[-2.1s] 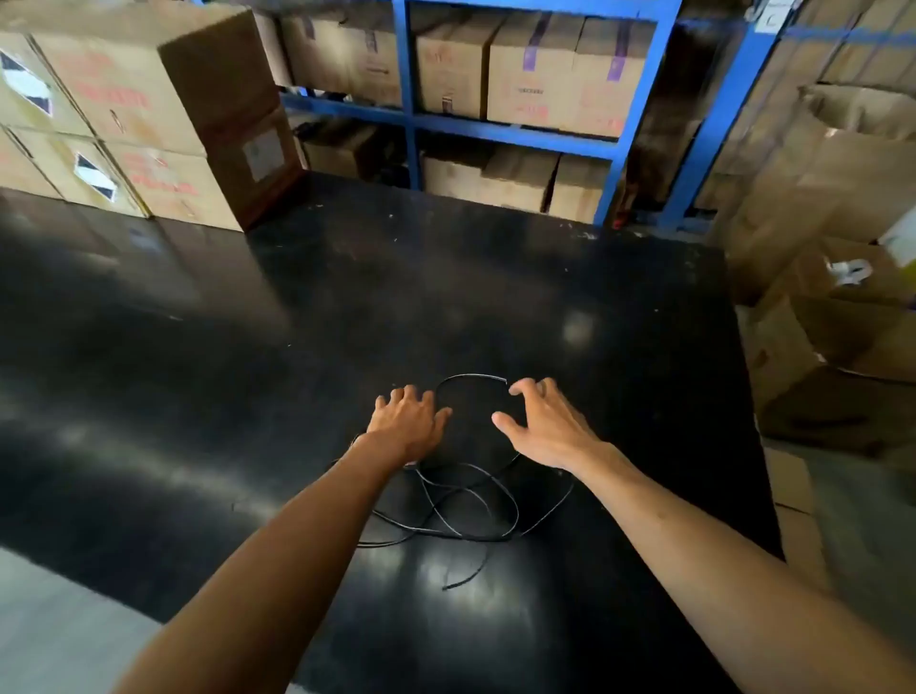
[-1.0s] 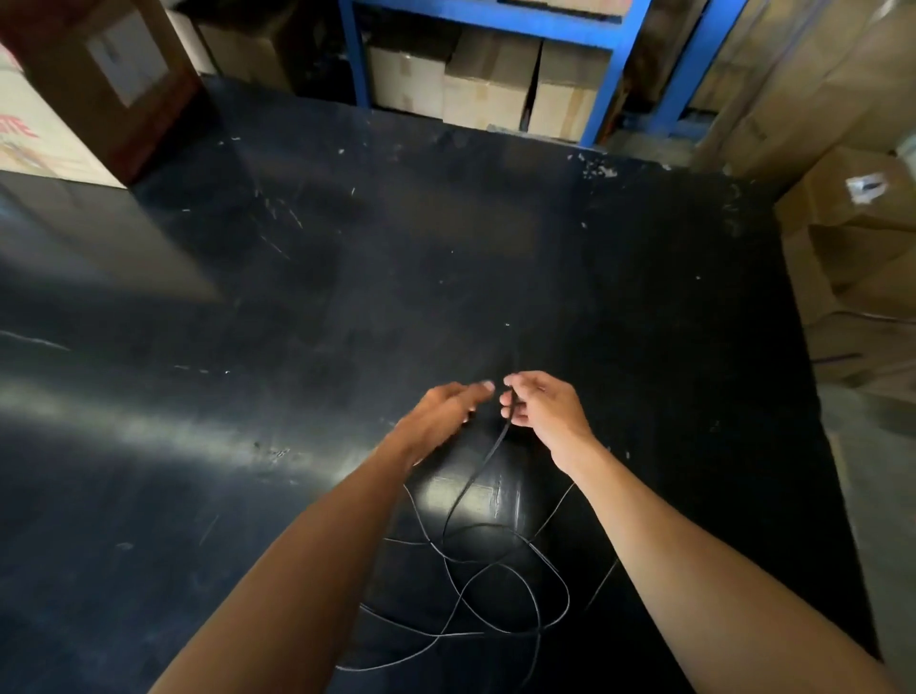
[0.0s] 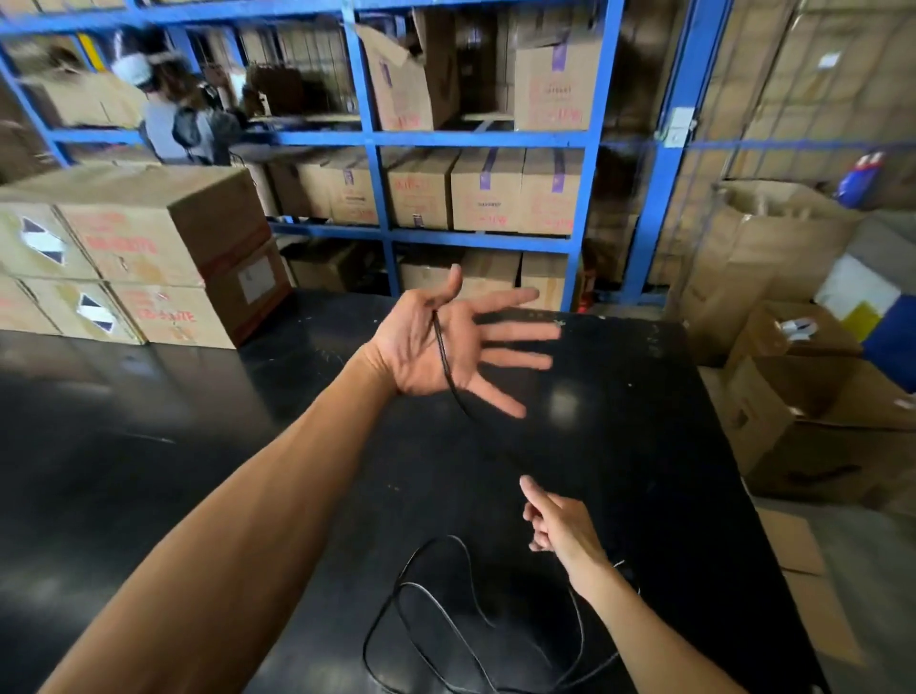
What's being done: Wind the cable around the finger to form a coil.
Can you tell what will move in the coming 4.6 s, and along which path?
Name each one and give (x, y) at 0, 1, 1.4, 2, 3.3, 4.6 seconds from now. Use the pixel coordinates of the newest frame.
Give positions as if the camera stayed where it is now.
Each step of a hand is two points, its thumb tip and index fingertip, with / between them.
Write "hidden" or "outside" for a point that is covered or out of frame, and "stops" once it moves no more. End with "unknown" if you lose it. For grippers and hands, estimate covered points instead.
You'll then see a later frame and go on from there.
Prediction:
thin black cable: (472, 587) (520, 420) (490, 485) (471, 327) (486, 332) (495, 396)
left hand: (478, 280)/(542, 318) (488, 274)/(557, 294) (502, 386)/(539, 440) (415, 246)/(477, 238) (435, 265)/(504, 262) (473, 313)/(542, 347)
right hand: (519, 478)/(529, 519) (524, 428)/(534, 470) (537, 389)/(546, 387) (499, 466)/(474, 474) (509, 450)/(491, 471) (513, 439)/(540, 468)

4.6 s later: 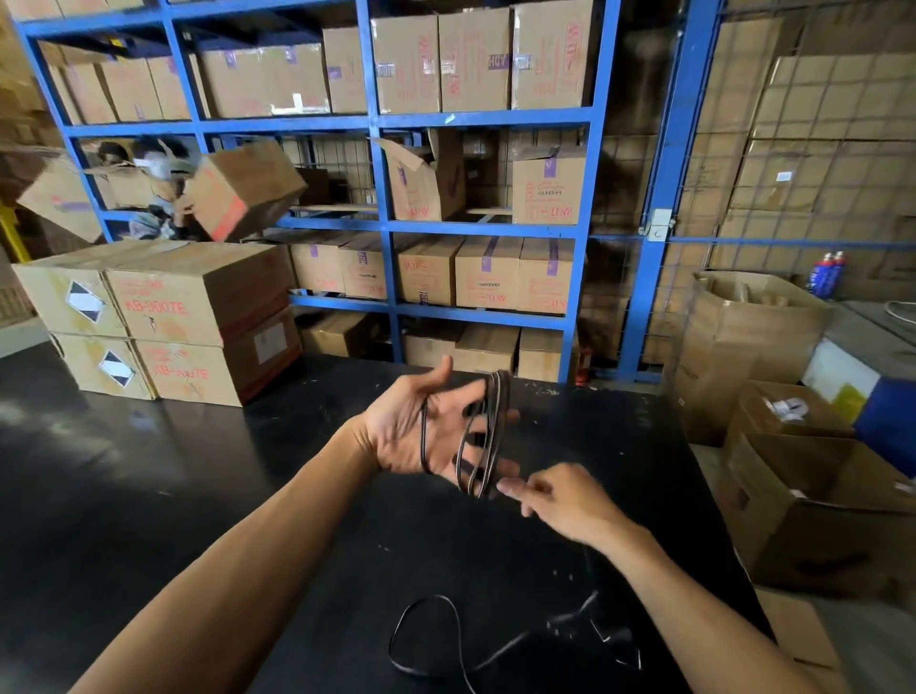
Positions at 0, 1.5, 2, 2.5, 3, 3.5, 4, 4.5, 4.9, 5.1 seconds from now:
thin black cable: (481, 436) (478, 478) (457, 372) (478, 510) (467, 405) (513, 471) (495, 444) (483, 415) (480, 443) (485, 447)
left hand: (463, 362)/(521, 393) (471, 404)/(518, 447) (416, 325)/(469, 331) (489, 416)/(534, 477) (420, 354)/(471, 370) (493, 378)/(560, 425) (447, 385)/(505, 408) (426, 357)/(503, 366) (447, 375)/(464, 427) (449, 375)/(459, 439)
right hand: (498, 482)/(524, 514) (510, 408)/(522, 407) (489, 489)/(471, 502) (523, 441)/(541, 436) (504, 463)/(487, 448) (534, 471)/(537, 492) (539, 427)/(526, 425) (521, 492)/(514, 492) (535, 457)/(539, 446) (528, 445)/(516, 438)

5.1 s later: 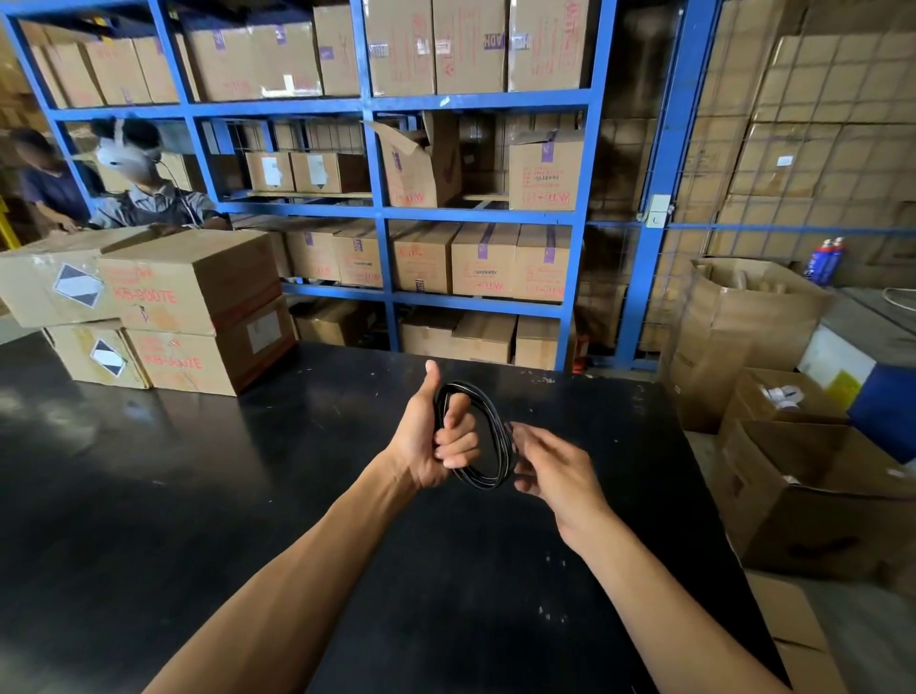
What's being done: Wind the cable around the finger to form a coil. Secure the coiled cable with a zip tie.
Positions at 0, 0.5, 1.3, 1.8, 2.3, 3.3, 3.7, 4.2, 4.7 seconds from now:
thin black cable: (475, 435) (473, 436) (515, 438) (508, 442) (506, 443) (507, 448) (519, 460) (535, 473) (547, 508)
left hand: (438, 363)/(448, 427) (434, 376)/(463, 429) (462, 415)/(474, 479) (464, 412)/(479, 432) (477, 412)/(451, 449) (459, 406)/(489, 441) (516, 415)/(526, 432) (519, 443)/(526, 438) (526, 482)/(530, 477)
right hand: (518, 433)/(506, 426) (511, 432)/(514, 402) (555, 425)/(551, 402) (546, 433)/(541, 412) (540, 430)/(529, 410) (545, 427)/(534, 406) (556, 434)/(539, 419) (561, 438)/(545, 442) (564, 483)/(561, 484)

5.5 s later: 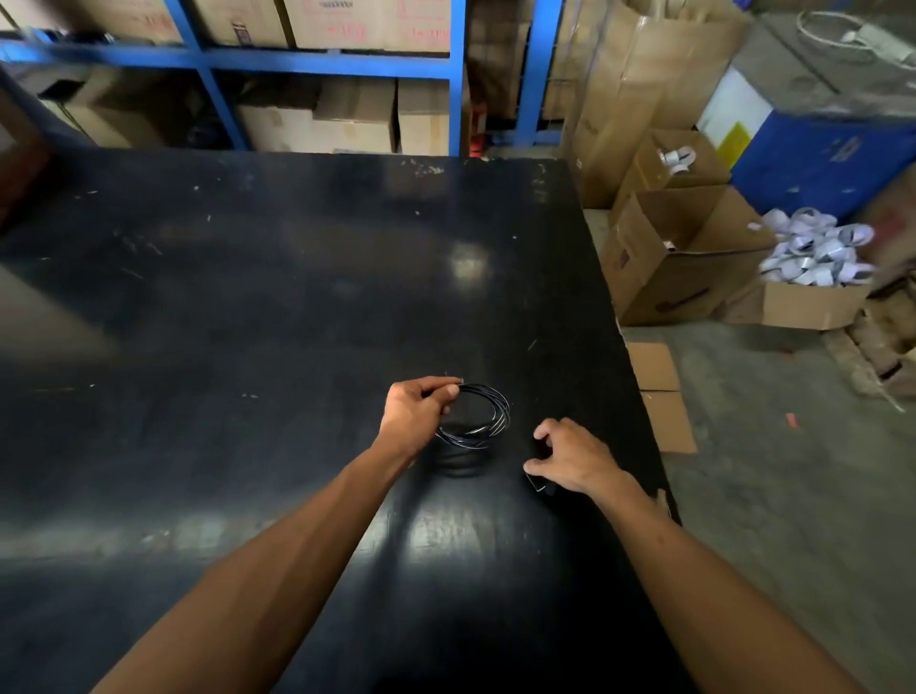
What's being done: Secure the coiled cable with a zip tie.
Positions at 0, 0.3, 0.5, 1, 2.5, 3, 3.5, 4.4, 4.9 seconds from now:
thin black cable: (471, 415) (458, 420) (459, 424) (449, 427) (455, 396) (449, 383) (464, 380) (482, 316) (468, 342)
glossy black tie strip: (540, 479) (527, 459) (525, 448) (497, 447) (441, 386) (448, 366) (468, 343) (475, 285) (461, 365)
left hand: (452, 390)/(458, 383) (440, 394)/(446, 387) (441, 398)/(447, 392) (432, 399)/(439, 394) (438, 357)/(440, 356) (435, 342)/(439, 342) (447, 334)/(457, 338) (481, 385)/(464, 318) (447, 352)/(457, 331)
right hand: (526, 469)/(535, 445) (521, 449)/(513, 443) (520, 435)/(510, 427) (490, 442)/(495, 445) (454, 363)/(448, 358) (450, 378)/(446, 346) (470, 347)/(468, 304) (511, 280)/(496, 278) (482, 298)/(483, 288)

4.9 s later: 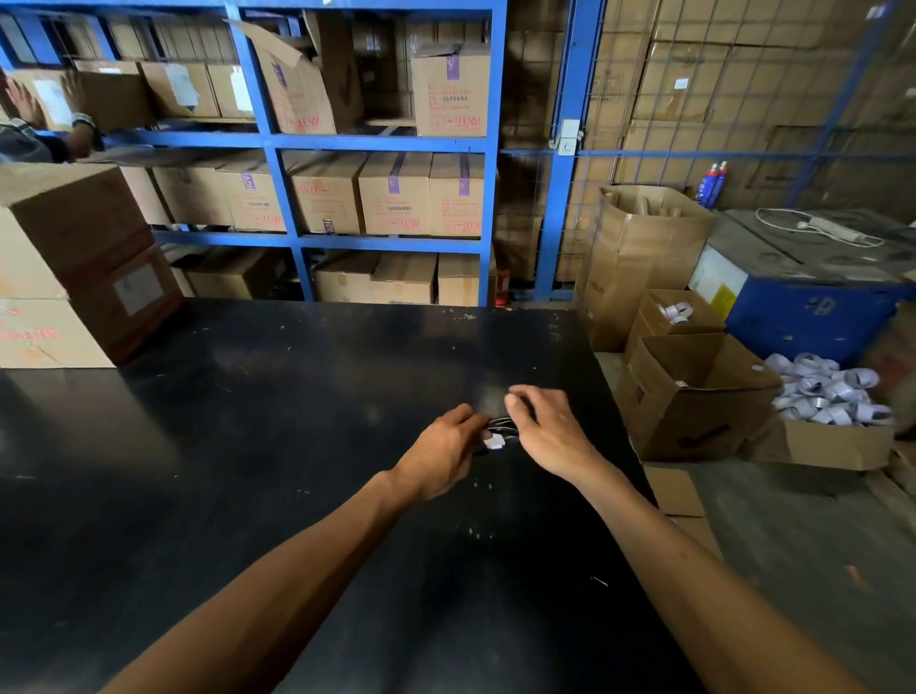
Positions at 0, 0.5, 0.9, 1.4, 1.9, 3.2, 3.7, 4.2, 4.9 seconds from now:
thin black cable: (498, 431) (490, 444) (495, 441) (501, 445) (535, 508) (511, 508) (523, 486) (515, 490) (521, 495)
glossy black tie strip: (494, 441) (493, 474) (488, 469) (504, 471) (528, 533) (521, 532) (536, 512) (536, 511) (506, 517)
glossy black tie strip: (600, 577) (600, 577) (600, 577) (600, 577) (600, 577) (519, 496) (527, 457) (518, 446) (536, 465)
left hand: (483, 436)/(490, 422) (486, 415)/(492, 421) (466, 434)/(476, 380) (487, 425)/(492, 420) (516, 482)/(523, 483) (501, 484)/(498, 467) (518, 471)/(518, 471) (511, 474)/(522, 465) (513, 452)/(512, 461)
right hand: (509, 396)/(509, 391) (507, 418)/(502, 417) (511, 412)/(492, 400) (522, 417)/(501, 406) (561, 477)/(553, 470) (524, 515)/(514, 509) (538, 505)/(533, 490) (535, 477)/(528, 464) (546, 464)/(532, 454)

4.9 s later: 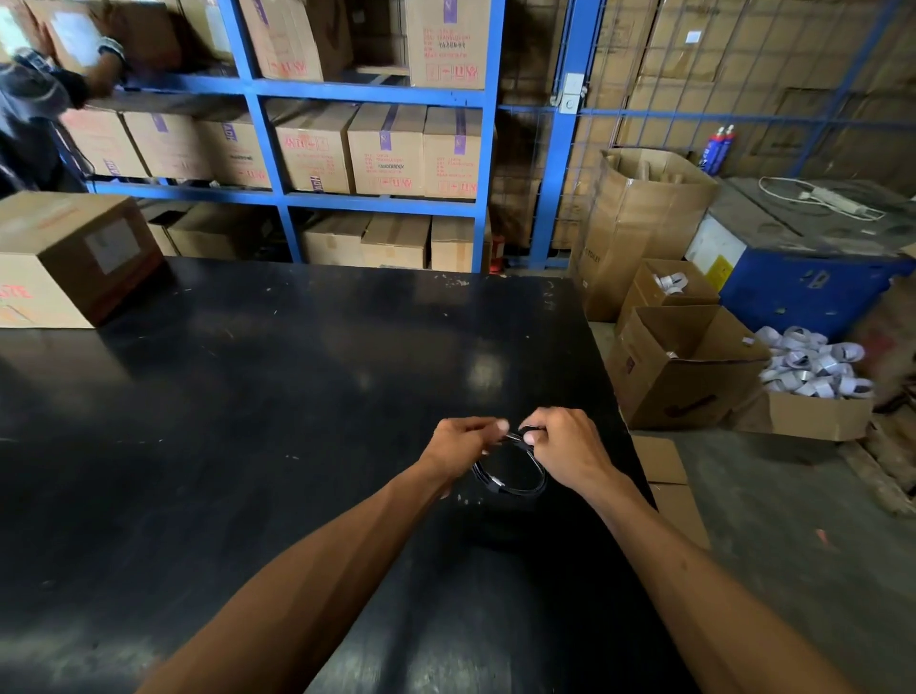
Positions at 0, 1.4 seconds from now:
thin black cable: (511, 464) (506, 491)
glossy black tie strip: (527, 435) (530, 481)
left hand: (504, 422)/(502, 430) (473, 492)/(471, 491)
right hand: (537, 434)/(523, 424) (526, 498)/(530, 485)

